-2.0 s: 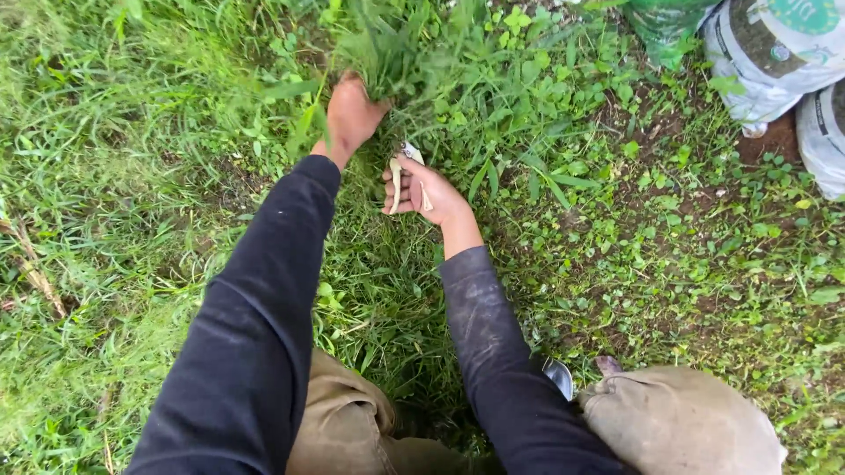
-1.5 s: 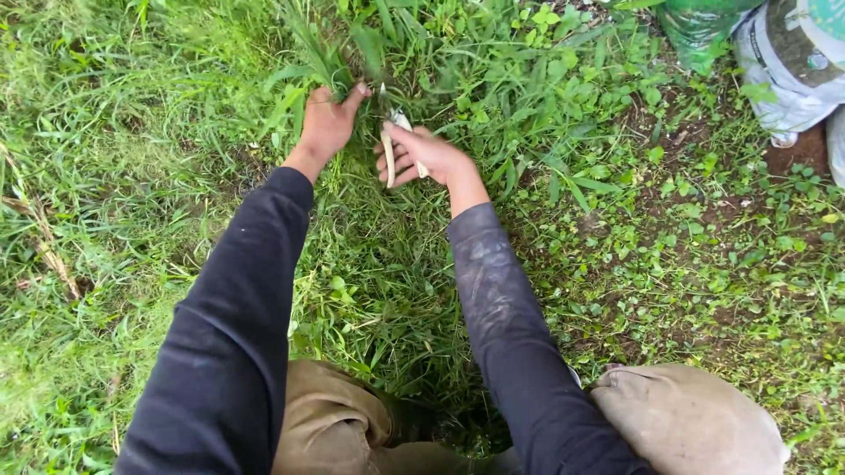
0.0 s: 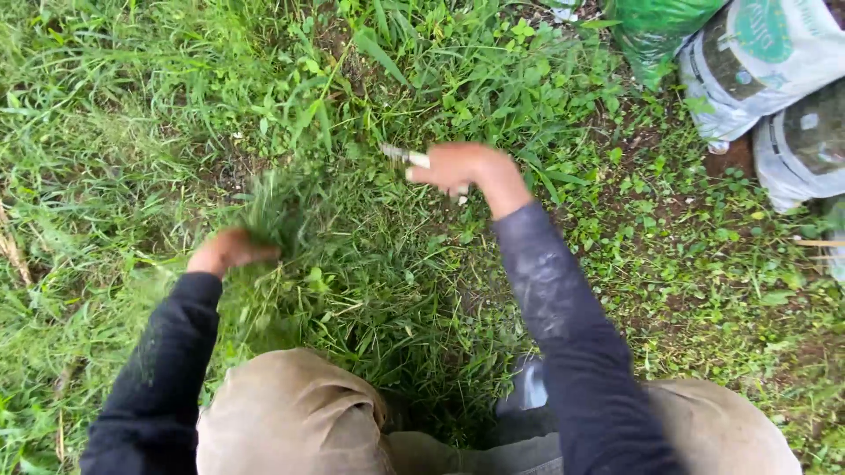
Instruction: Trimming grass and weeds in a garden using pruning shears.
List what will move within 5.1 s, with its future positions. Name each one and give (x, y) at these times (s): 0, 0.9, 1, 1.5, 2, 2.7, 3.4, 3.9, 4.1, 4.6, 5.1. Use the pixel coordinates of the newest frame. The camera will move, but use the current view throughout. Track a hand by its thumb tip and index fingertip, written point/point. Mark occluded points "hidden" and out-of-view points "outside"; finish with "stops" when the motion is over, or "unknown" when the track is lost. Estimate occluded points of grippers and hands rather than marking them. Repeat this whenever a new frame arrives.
cream-handled pruning shears: (419, 160) (586, 180) (573, 182) (508, 148) (510, 168) (503, 173) (480, 170) (483, 166) (469, 223) (462, 169) (465, 154)
bunch of leafy weeds: (522, 132) (522, 132) (516, 112) (491, 91) (467, 88) (500, 117) (466, 105) (446, 105) (437, 100) (431, 110) (426, 109)
left hand: (278, 250)/(264, 233) (505, 145)/(509, 108) (492, 124)/(495, 112) (477, 119)/(469, 101) (452, 109)/(450, 94) (488, 123)/(493, 110) (456, 121)/(451, 112) (446, 120)/(440, 112) (432, 116)/(429, 109) (423, 121)/(421, 111) (421, 125)/(421, 111)
right hand: (410, 176)/(433, 186) (569, 188)/(605, 174) (558, 191)/(590, 180) (498, 165)/(530, 139) (502, 177)/(503, 196) (525, 148)/(489, 179) (500, 147)/(461, 183) (500, 149)/(473, 180) (473, 193)/(464, 233) (476, 147)/(453, 186) (484, 124)/(456, 165)

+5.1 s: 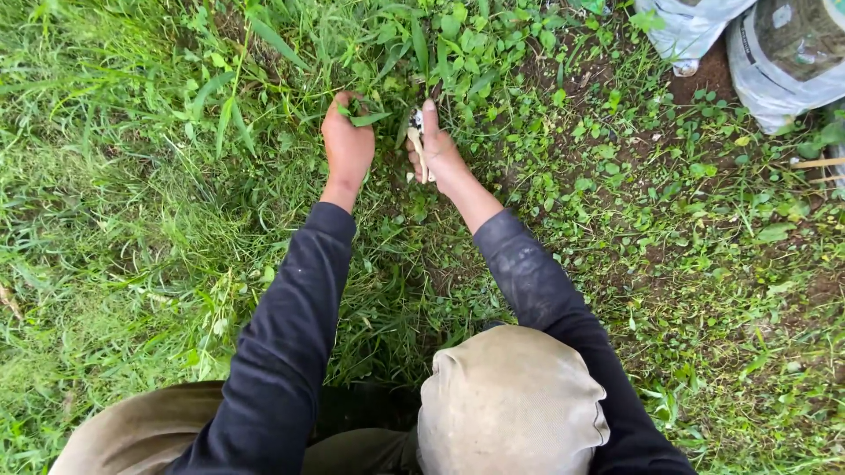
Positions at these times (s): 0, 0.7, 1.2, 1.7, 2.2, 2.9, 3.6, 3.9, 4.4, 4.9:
cream-handled pruning shears: (416, 136) (413, 146) (449, 211) (455, 211) (461, 207) (349, 125) (367, 213) (409, 167) (406, 132) (410, 80)
bunch of leafy weeds: (362, 95) (363, 113) (400, 137) (353, 162) (332, 299) hidden hidden hidden hidden hidden
bunch of tall grass and weeds: hidden hidden hidden hidden hidden hidden hidden hidden (361, 18) outside
left hand: (363, 112)/(360, 97) (350, 125)/(342, 102) (383, 147)/(395, 126) (330, 182)/(314, 141) (312, 307)/(313, 289) (299, 84)/(294, 79) (348, 135)/(332, 122) (380, 141)/(374, 141) (362, 107)/(357, 103) (370, 17)/(368, 20)
right hand: (429, 102)/(411, 149) (411, 125)/(416, 166) (438, 188)/(453, 230) (447, 187)/(462, 227) (436, 189)/(468, 219) (340, 95)/(348, 149) (368, 197)/(377, 240) (421, 148)/(399, 188) (419, 110)/(400, 152) (405, 73)/(414, 110)

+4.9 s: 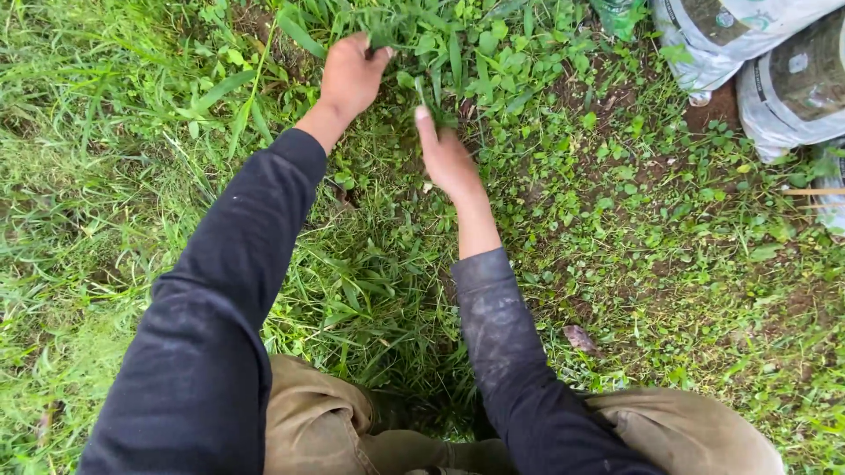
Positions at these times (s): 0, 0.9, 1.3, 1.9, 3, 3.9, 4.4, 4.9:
cream-handled pruning shears: (425, 113) (415, 98) (450, 137) (451, 120) (378, 82) (364, 76) (378, 152) (358, 152)
bunch of tall grass and weeds: (385, 26) (376, 27) (426, 43) (414, 24) (336, 19) (314, 21) (293, 20) (291, 49)
left hand: (388, 50)/(384, 52) (382, 47)/(368, 62) (421, 88)/(411, 49) (422, 39)/(410, 52) (337, 28)/(331, 22) (321, 34)/(325, 48) (307, 50)/(298, 48) (311, 86)/(311, 86)
right hand: (424, 108)/(423, 141) (402, 109)/(434, 120) (454, 119)/(429, 145) (470, 92)/(432, 125) (360, 90)/(401, 65) (371, 42)/(350, 88) (383, 129)/(358, 165) (359, 118)/(344, 159)

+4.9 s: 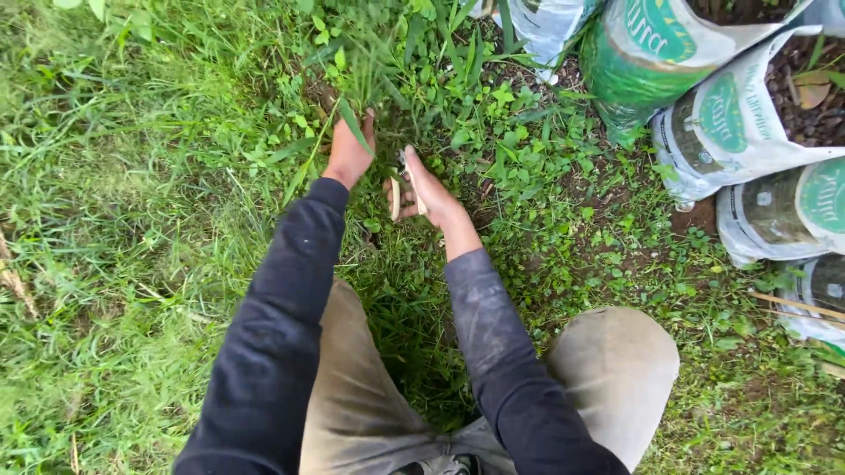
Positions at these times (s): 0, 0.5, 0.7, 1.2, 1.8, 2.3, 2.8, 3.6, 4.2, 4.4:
cream-handled pruning shears: (403, 177) (389, 226) (423, 251) (447, 231) (593, 214) (587, 193) (601, 185) (571, 179) (620, 190) (614, 189)
bunch of tall grass and weeds: (360, 82) (325, 93) (224, 129) hidden hidden hidden hidden hidden hidden hidden
bunch of small leafy weeds: hidden hidden hidden hidden (579, 140) (590, 142) (587, 128) (564, 125) (612, 140) (580, 125)
left hand: (370, 114)/(370, 115) (327, 125)/(328, 109) (253, 150)/(244, 150) (341, 156)/(333, 145) (567, 198)/(572, 133) (561, 166)/(578, 139) (566, 155)/(576, 131) (548, 146)/(550, 123) (605, 170)/(603, 112) (568, 145)/(569, 117)
right hand: (410, 148)/(388, 182) (377, 202)/(389, 237) (390, 247)/(426, 261) (450, 216)/(444, 248) (586, 233)/(624, 226) (582, 198)/(593, 202) (628, 164)/(579, 187) (595, 153)/(556, 179) (651, 166)/(593, 197) (641, 164)/(589, 202)

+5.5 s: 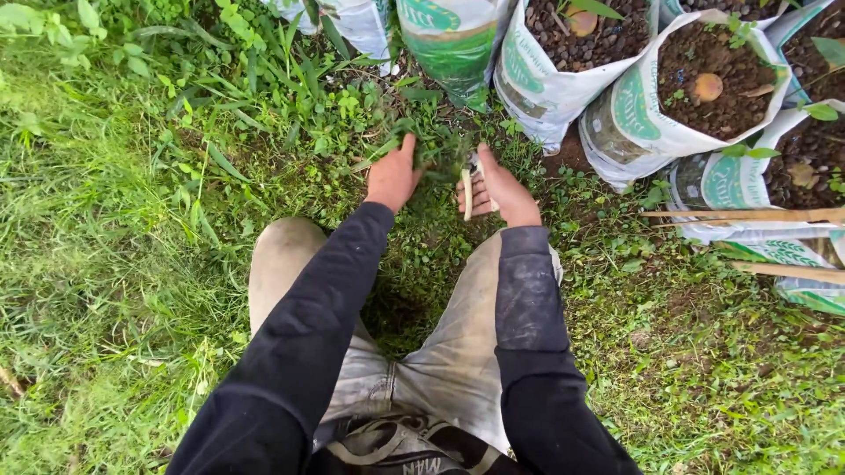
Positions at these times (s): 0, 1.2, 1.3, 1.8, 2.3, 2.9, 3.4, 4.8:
cream-handled pruning shears: (473, 173) (450, 170) (453, 168) (452, 163) (460, 155) (453, 161) (450, 167) (396, 178)
bunch of small leafy weeds: (420, 139) (333, 154) (356, 164) (414, 166) (393, 153) (374, 141) (337, 141) (230, 253)
left hand: (418, 170)/(407, 141) (328, 162)/(324, 160) (385, 196)/(350, 160) (411, 174)/(407, 157) (398, 166)/(394, 169) (384, 163)/(371, 149) (346, 169)/(342, 158) (214, 235)/(214, 241)
right hand: (484, 145)/(461, 186) (454, 145)/(448, 185) (456, 142)/(448, 182) (459, 141)/(448, 179) (475, 133)/(452, 168) (462, 140)/(448, 175) (456, 146)/(444, 182) (402, 161)/(393, 196)

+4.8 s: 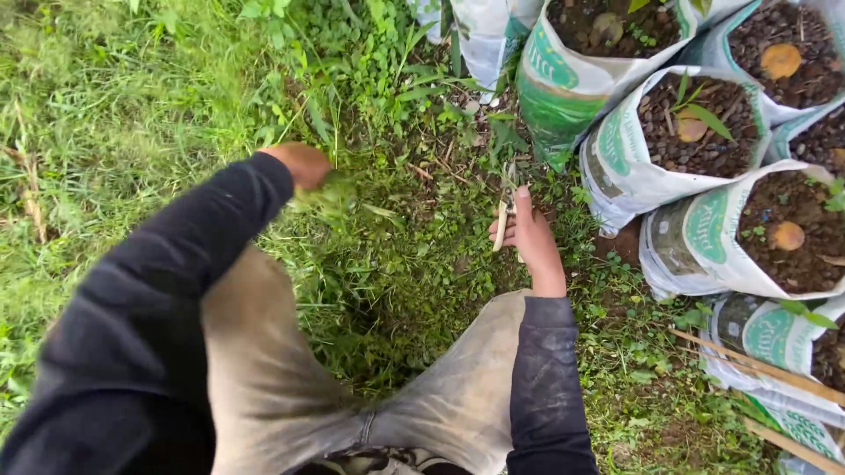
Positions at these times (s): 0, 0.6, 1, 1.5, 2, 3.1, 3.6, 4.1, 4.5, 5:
cream-handled pruning shears: (508, 202) (421, 181) (399, 123) (408, 155) (408, 139) (426, 154) (393, 126) (379, 109) (393, 106) (394, 131)
clump of broad-bladed grass: hidden hidden hidden (377, 69) (404, 60) (424, 94) (391, 17) (393, 20) (393, 22) (280, 142)
left hand: (319, 176)/(314, 181) (288, 163)/(288, 158) (228, 267)/(248, 259) (351, 130)/(350, 79) (387, 78)/(386, 72) (395, 102)/(403, 88) (387, 48)/(376, 43) (387, 51)/(383, 36) (383, 49)/(381, 35) (325, 137)/(302, 129)
right hand: (525, 190)/(494, 215) (418, 160)/(430, 207) (402, 96)/(398, 136) (418, 142)/(404, 160) (403, 152)/(435, 140) (413, 156)/(407, 163) (411, 114)/(376, 137) (394, 80)/(361, 113) (410, 83)/(387, 115) (405, 113)/(388, 141)

